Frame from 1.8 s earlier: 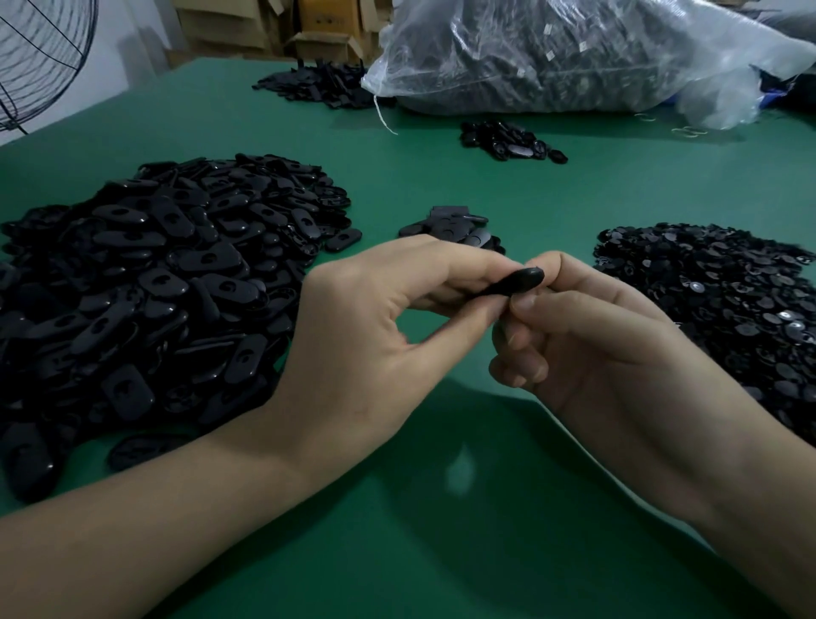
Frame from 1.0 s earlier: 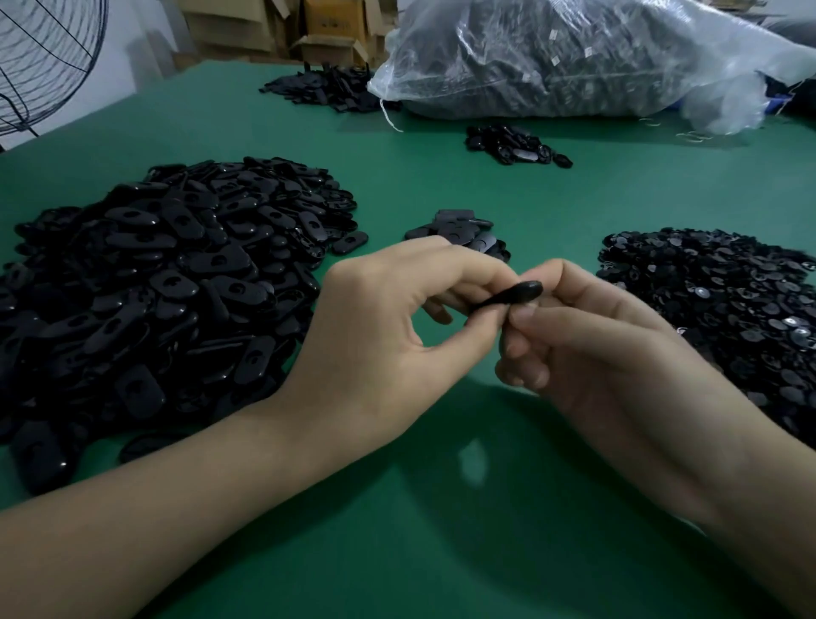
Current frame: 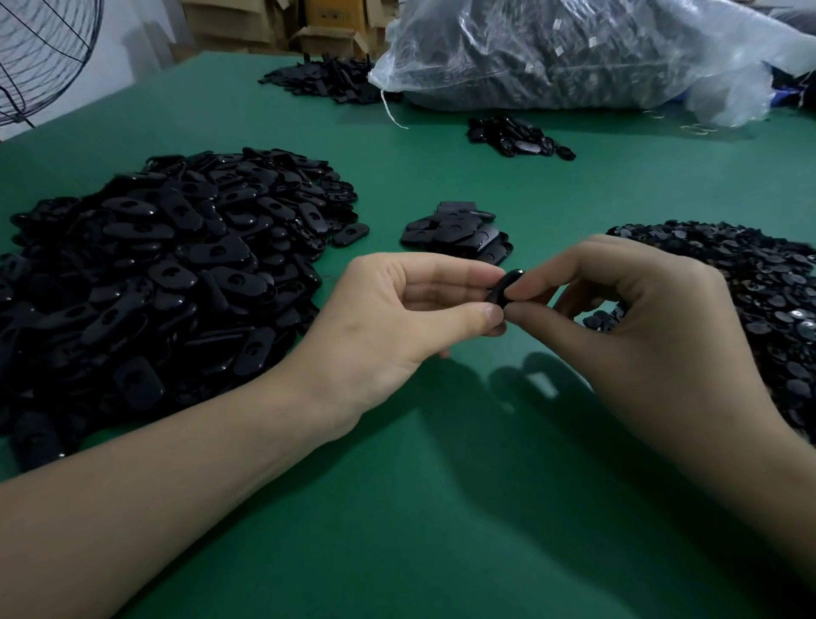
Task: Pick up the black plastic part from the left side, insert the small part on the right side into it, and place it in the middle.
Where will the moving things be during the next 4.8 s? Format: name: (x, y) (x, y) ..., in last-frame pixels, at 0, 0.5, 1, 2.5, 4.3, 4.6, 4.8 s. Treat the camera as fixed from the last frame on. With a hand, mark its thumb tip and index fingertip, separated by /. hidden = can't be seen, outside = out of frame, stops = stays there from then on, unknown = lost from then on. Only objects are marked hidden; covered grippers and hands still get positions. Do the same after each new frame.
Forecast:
black oval plastic shell: (505, 287) (503, 287) (507, 292) (513, 282) (523, 296) (509, 294) (509, 282)
left hand: (499, 318)/(504, 282) (496, 311)/(506, 271) (496, 325)/(510, 286) (496, 297)/(510, 266) unknown
right hand: (508, 315)/(512, 306) (509, 309)/(512, 310) (510, 307)/(522, 305) (515, 316)/(512, 300) (523, 326)/(515, 299) (520, 328)/(527, 306) (503, 297)/(522, 309)

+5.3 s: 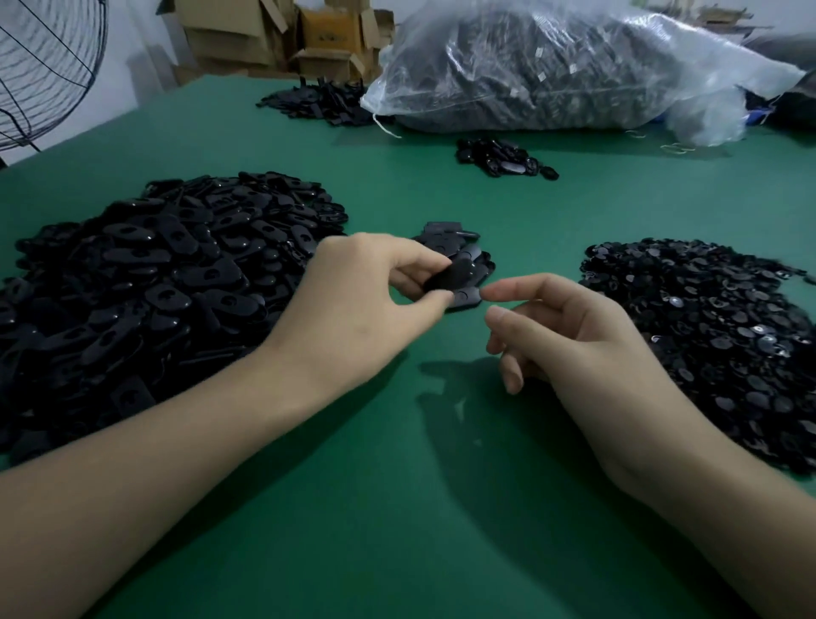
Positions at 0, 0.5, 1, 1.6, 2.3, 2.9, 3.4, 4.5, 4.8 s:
black oval plastic shell: (450, 274) (432, 244) stops
black oval plastic shell: (342, 257) (347, 255) (350, 254) (368, 240) (469, 333) (457, 310) (454, 311) (470, 277) (484, 290)
left hand: (445, 295)/(453, 265) (402, 220)/(396, 204) (350, 252)/(348, 242) (376, 247)/(371, 234) (461, 350)/(466, 327) (448, 313)/(473, 298) (464, 316)/(477, 304) (457, 301)/(480, 296) (471, 319)/(473, 311)
right hand: (488, 312)/(482, 302) (493, 305)/(486, 308) (498, 299)/(491, 303) (565, 270)/(561, 259) (558, 328)/(559, 331) (514, 310)/(503, 304) (508, 318)/(497, 300) (516, 303)/(503, 280) (509, 304)/(517, 282)

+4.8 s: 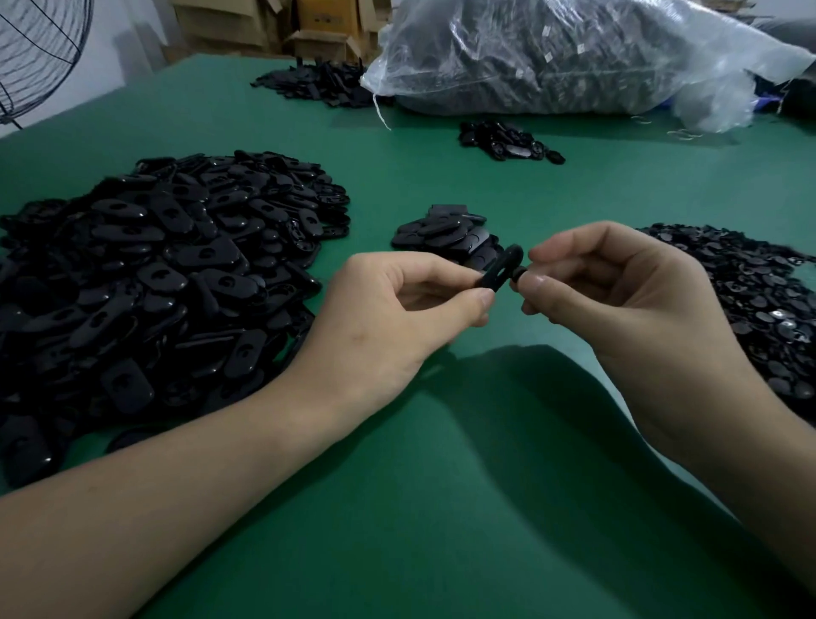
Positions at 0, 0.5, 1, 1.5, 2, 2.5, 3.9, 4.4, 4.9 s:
black oval plastic shell: (500, 269) (498, 276) (503, 286) (504, 296) (506, 300) (509, 292) (502, 280) stops
left hand: (485, 301)/(487, 293) (474, 299)/(484, 285) (482, 312)/(490, 296) (485, 321)/(495, 311) (484, 323)/(497, 312) (497, 308)/(506, 301) (481, 303)/(489, 280) (480, 283)/(490, 265) (482, 276)/(489, 261)
right hand: (527, 284)/(535, 261) (512, 288)/(537, 281) (507, 299)/(532, 300) (507, 309)/(536, 309) (498, 313)/(528, 290) (495, 317)/(517, 296) (522, 309)/(514, 279) (511, 308)/(504, 277) (517, 311)/(506, 278)

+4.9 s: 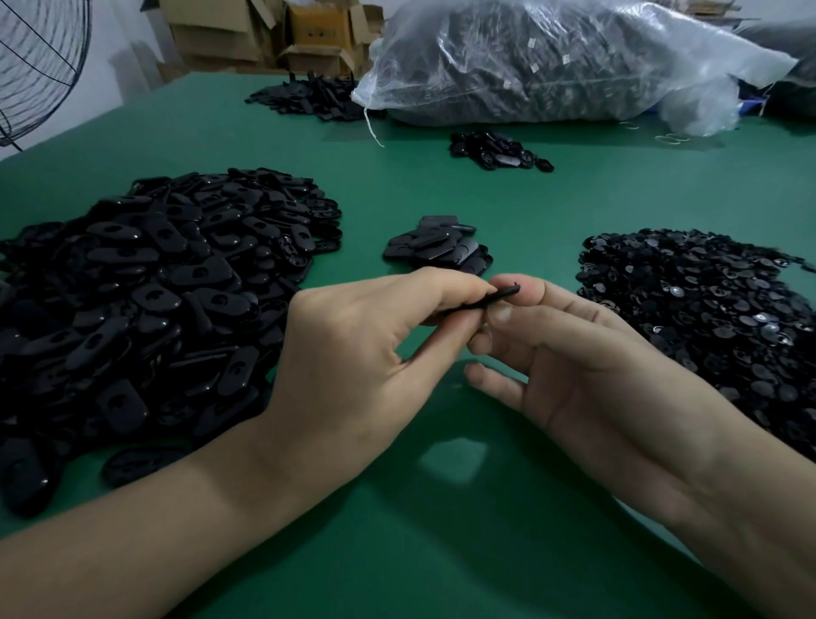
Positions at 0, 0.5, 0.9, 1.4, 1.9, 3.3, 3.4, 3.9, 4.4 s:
black oval plastic shell: (485, 300) (483, 296) (486, 293) (483, 302) (489, 310) (486, 291) (478, 282) (478, 262) (478, 262)
left hand: (465, 291)/(471, 275) (459, 292)/(464, 277) (463, 292)/(466, 274) (462, 296)/(464, 280) (456, 297)/(463, 289) (481, 321)/(489, 276) (469, 301)/(481, 263) (416, 204)/(413, 186) (308, 221)/(317, 222)
right hand: (498, 324)/(487, 293) (490, 327)/(484, 294) (493, 325)/(480, 290) (491, 330)/(486, 294) (497, 339)/(489, 299) (505, 276)/(497, 311) (506, 278)/(494, 297) (505, 287)/(503, 284) (499, 292)/(498, 295)

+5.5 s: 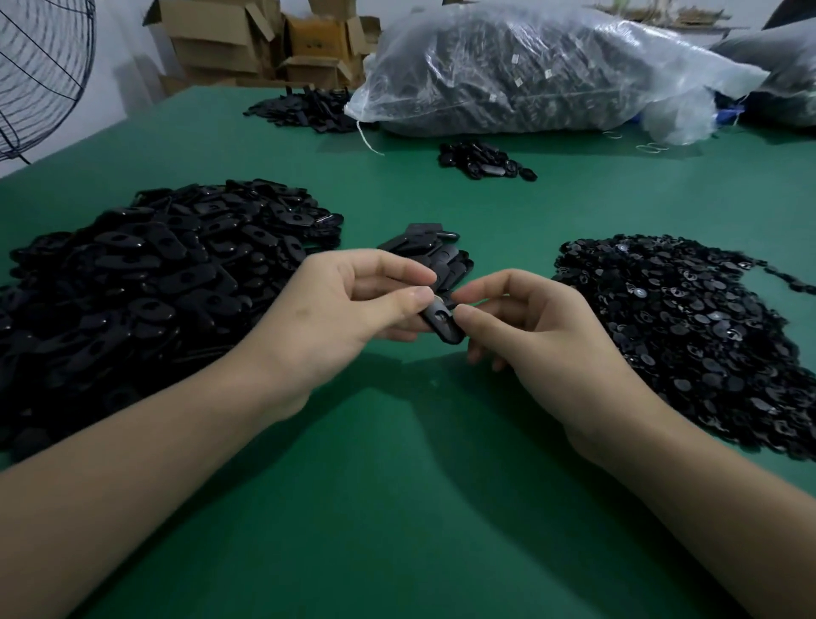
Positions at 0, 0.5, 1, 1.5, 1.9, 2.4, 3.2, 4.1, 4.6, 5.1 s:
black oval plastic shell: (441, 319) (453, 301) (438, 295) (437, 296) (438, 297) (436, 296) (435, 304) (441, 293) (447, 302) (452, 311)
small round black insert: hidden hidden hidden hidden hidden (540, 286) (463, 299) (460, 302) (462, 317) hidden
left hand: (423, 295)/(428, 284) (428, 307)/(446, 270) (425, 292)/(439, 267) (424, 292)/(439, 267) (423, 291)/(440, 270) (423, 292)/(440, 268) (426, 298)/(445, 272) (428, 310)/(428, 289) (440, 320)/(447, 287) (446, 328)/(454, 296)
right hand: (454, 310)/(456, 306) (469, 304)/(472, 290) (477, 295)/(481, 294) (530, 310)/(558, 303) (541, 322)/(550, 318) (547, 277)/(547, 284) (480, 305)/(473, 300) (469, 311)/(466, 297) (464, 317)/(475, 302) (457, 324)/(475, 320)

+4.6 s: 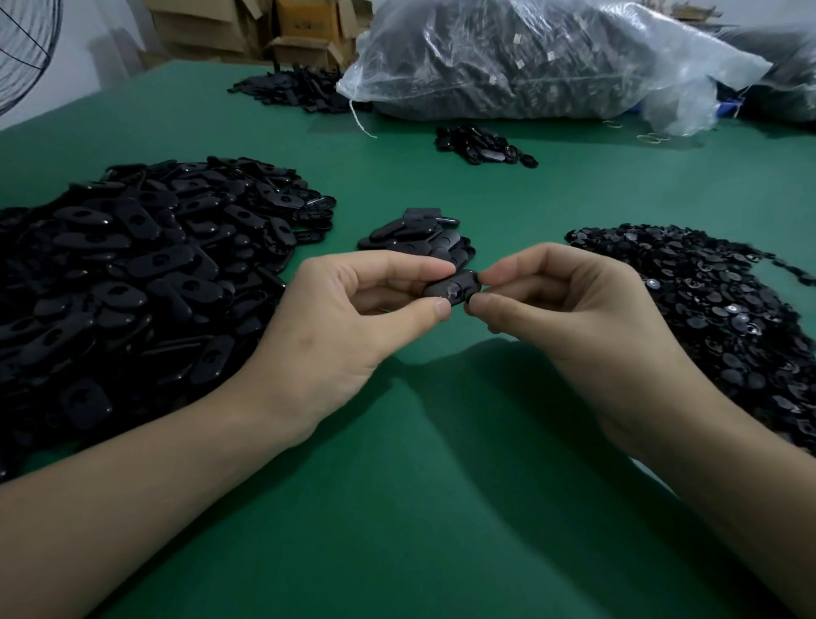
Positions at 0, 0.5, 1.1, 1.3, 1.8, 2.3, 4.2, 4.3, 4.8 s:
black oval plastic shell: (453, 290) (458, 300) (459, 307) (461, 302) (456, 288) (451, 285) (467, 300) (464, 298) (453, 297)
left hand: (444, 310)/(453, 273) (451, 318)/(461, 283) (456, 325)/(469, 294) (455, 327)/(466, 290) (448, 313)/(452, 283) (443, 296)/(448, 249) (443, 307)/(464, 288) (445, 308)/(463, 286) (456, 329)/(466, 272)
right hand: (471, 307)/(483, 290) (463, 314)/(484, 309) (460, 319)/(485, 311) (462, 315)/(486, 311) (466, 302)/(473, 297) (467, 302)/(464, 285) (466, 329)/(496, 309) (461, 327)/(490, 310) (472, 290)/(487, 315)

